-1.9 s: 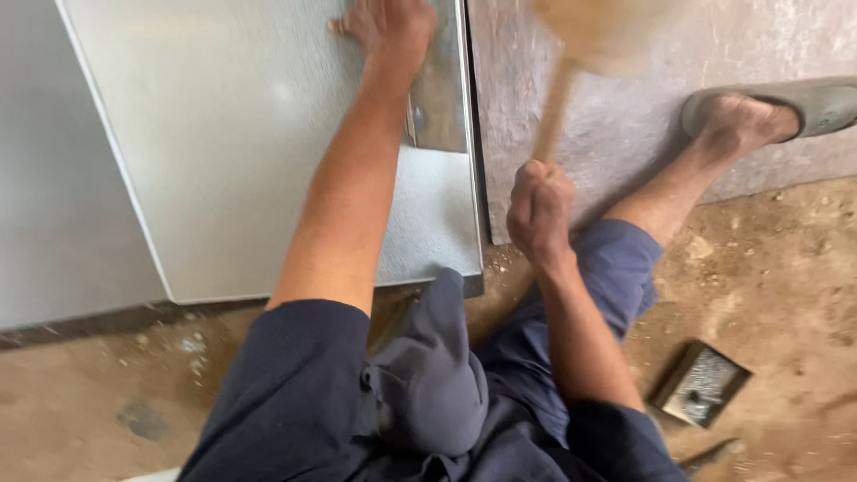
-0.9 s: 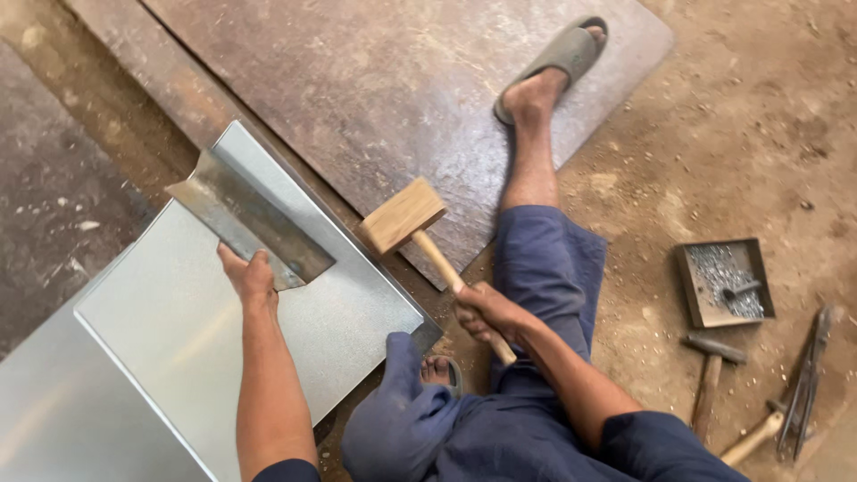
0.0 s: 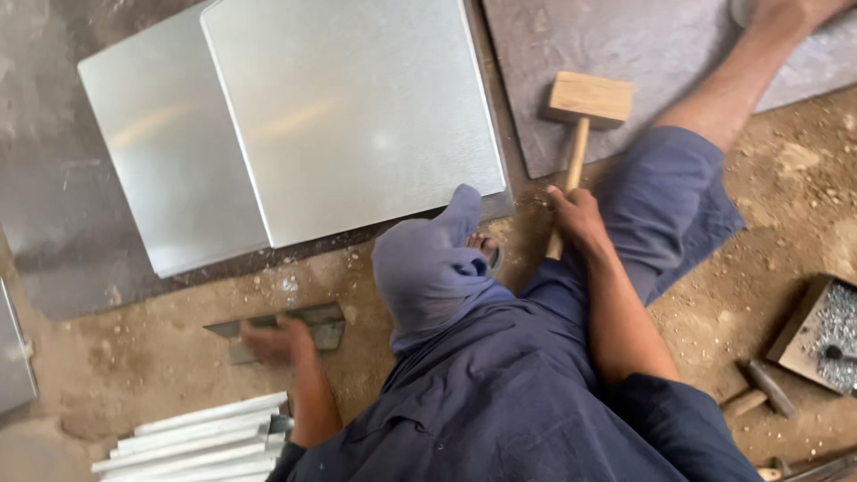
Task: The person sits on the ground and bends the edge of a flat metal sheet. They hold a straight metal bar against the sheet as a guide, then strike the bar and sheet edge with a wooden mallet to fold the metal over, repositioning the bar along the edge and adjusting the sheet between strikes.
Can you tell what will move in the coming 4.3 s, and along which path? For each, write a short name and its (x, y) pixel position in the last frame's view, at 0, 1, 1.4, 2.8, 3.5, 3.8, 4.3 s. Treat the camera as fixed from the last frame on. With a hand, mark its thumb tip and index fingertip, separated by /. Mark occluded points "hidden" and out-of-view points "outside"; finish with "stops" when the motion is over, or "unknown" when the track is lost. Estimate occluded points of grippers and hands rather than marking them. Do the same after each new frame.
flat metal guide bar: (284, 329) (275, 349) (275, 349) (275, 349) (281, 338) (272, 317) (251, 301)
square metal sheet with folded edges: (355, 94) (418, 11) (423, 40) (366, 88) (364, 77) stops
left hand: (273, 307)/(255, 312) (338, 147)/(343, 154) (390, 185)/(397, 181) (329, 237)/(342, 243) (272, 311)/(256, 322) (261, 304)/(234, 306) (240, 307)/(235, 305)
right hand: (549, 187)/(554, 210) (579, 162)/(589, 149) (540, 148)/(535, 146) (485, 103)/(483, 89) (552, 154)/(570, 153) (556, 156)/(572, 154) (549, 174)/(570, 171)

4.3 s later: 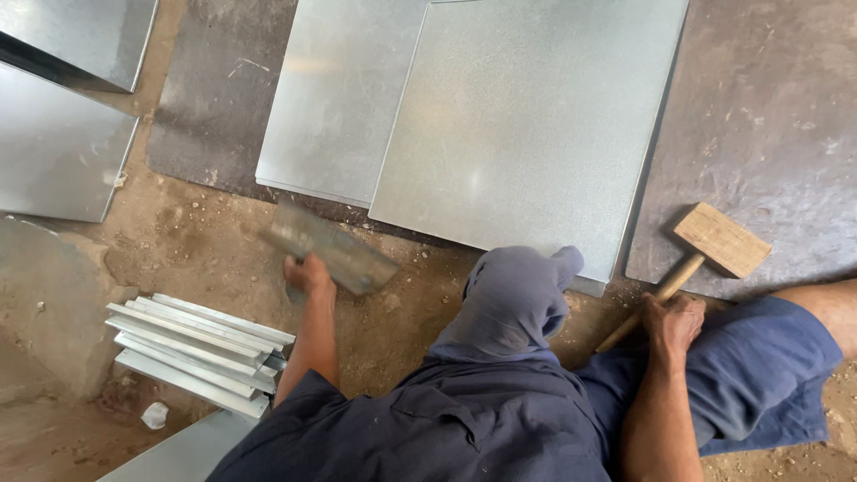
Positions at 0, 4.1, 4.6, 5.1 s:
wooden mallet: (702, 256) (641, 299) (676, 222) (696, 170)
flat metal guide bar: (328, 250) (598, 206) hidden hidden
left hand: (309, 249)/(304, 245) (609, 132)/(579, 125) unknown
right hand: (643, 290)/(664, 298) (610, 380)/(594, 398) (643, 312)/(618, 336) (671, 251)/(639, 278)

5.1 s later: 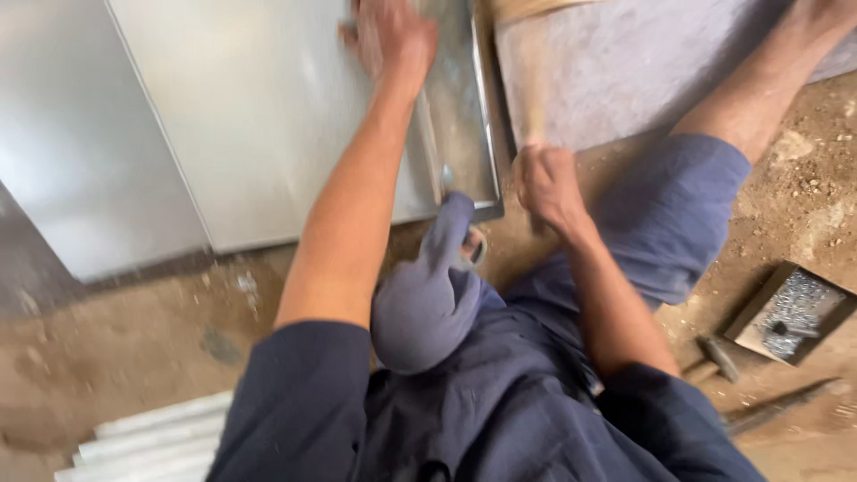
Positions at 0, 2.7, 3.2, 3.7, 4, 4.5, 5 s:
wooden mallet: (533, 33) (562, 107) (526, 146) (669, 119) (482, 136) (541, 46) (519, 54)
flat metal guide bar: hidden hidden hidden (451, 73) (426, 51) outside outside
right hand: (545, 136)/(528, 178) (552, 223)/(546, 247) (543, 249)/(540, 264) (601, 233)/(565, 257) (505, 225)/(514, 262) (489, 168)/(518, 188) (488, 173)/(513, 195)

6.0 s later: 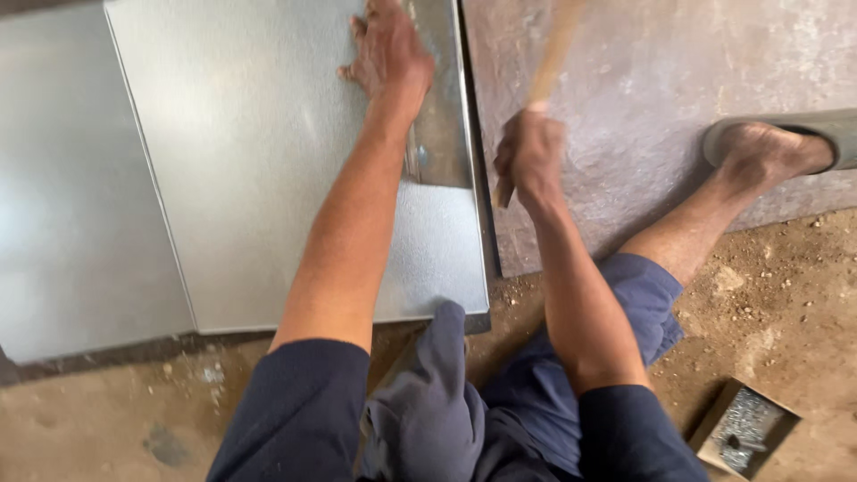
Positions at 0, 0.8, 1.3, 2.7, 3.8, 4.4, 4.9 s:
wooden mallet: (560, 40) outside (526, 14) (531, 75) (578, 227) stops
flat metal guide bar: (439, 87) (433, 79) (439, 73) (440, 104) hidden (200, 442) (201, 452)
square metal sheet with folded edges: (297, 147) (297, 147) (297, 147) (297, 147) (297, 147) (297, 147) (320, 126)
left hand: (406, 41)/outside (415, 50)/(383, 2) (413, 60)/(375, 4) (403, 61)/(396, 35) unknown
right hand: (524, 110)/(510, 139) (511, 43)/(506, 86) (518, 87)/(512, 127) (518, 188)/(522, 223) (548, 288)/(538, 303) (530, 289)/(526, 298) (530, 289)/(538, 294)

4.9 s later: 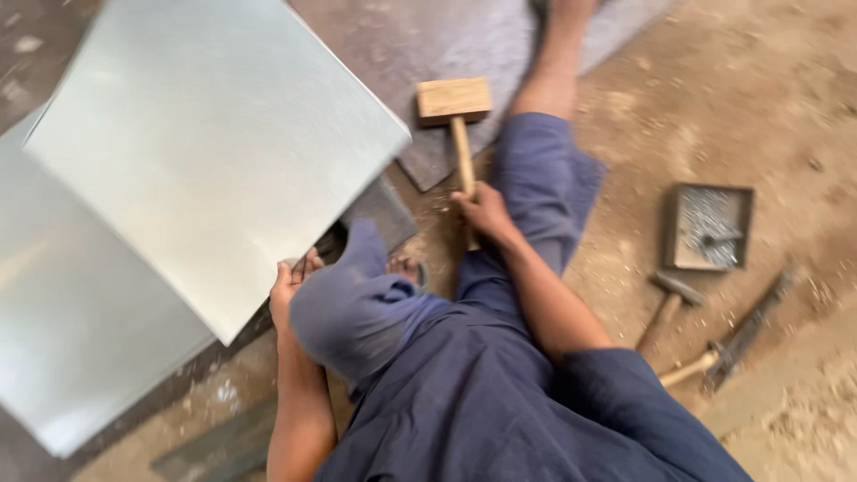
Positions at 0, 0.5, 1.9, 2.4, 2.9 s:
flat metal guide bar: (228, 446) (228, 446) (228, 446) (246, 434) (264, 420)
square metal sheet with folded edges: (214, 141) (239, 70) (231, 165) (237, 156) (276, 154)
left hand: (294, 260)/(298, 251) (237, 234)/(253, 237) (239, 302)/(260, 303) (220, 407)/(196, 423) (222, 392)/(194, 410)
right hand: (452, 192)/(465, 195) (450, 183)/(463, 182) (371, 164)/(365, 160) (371, 167)/(367, 156) (450, 176)/(459, 173)

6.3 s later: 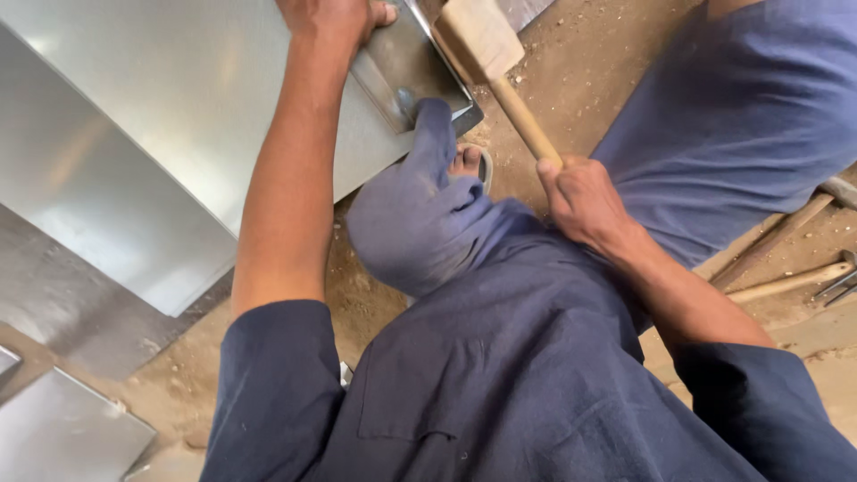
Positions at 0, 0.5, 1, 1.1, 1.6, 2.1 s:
wooden mallet: (493, 71) (503, 116) (488, 80) (502, 63) outside outside
flat metal guide bar: hidden hidden (372, 8) (376, 6) (392, 12) outside
right hand: (541, 170)/(553, 188) (545, 186)/(554, 202) (541, 163)/(567, 190) (552, 156)/(564, 185) (526, 26)/(515, 75) outside/(468, 15)

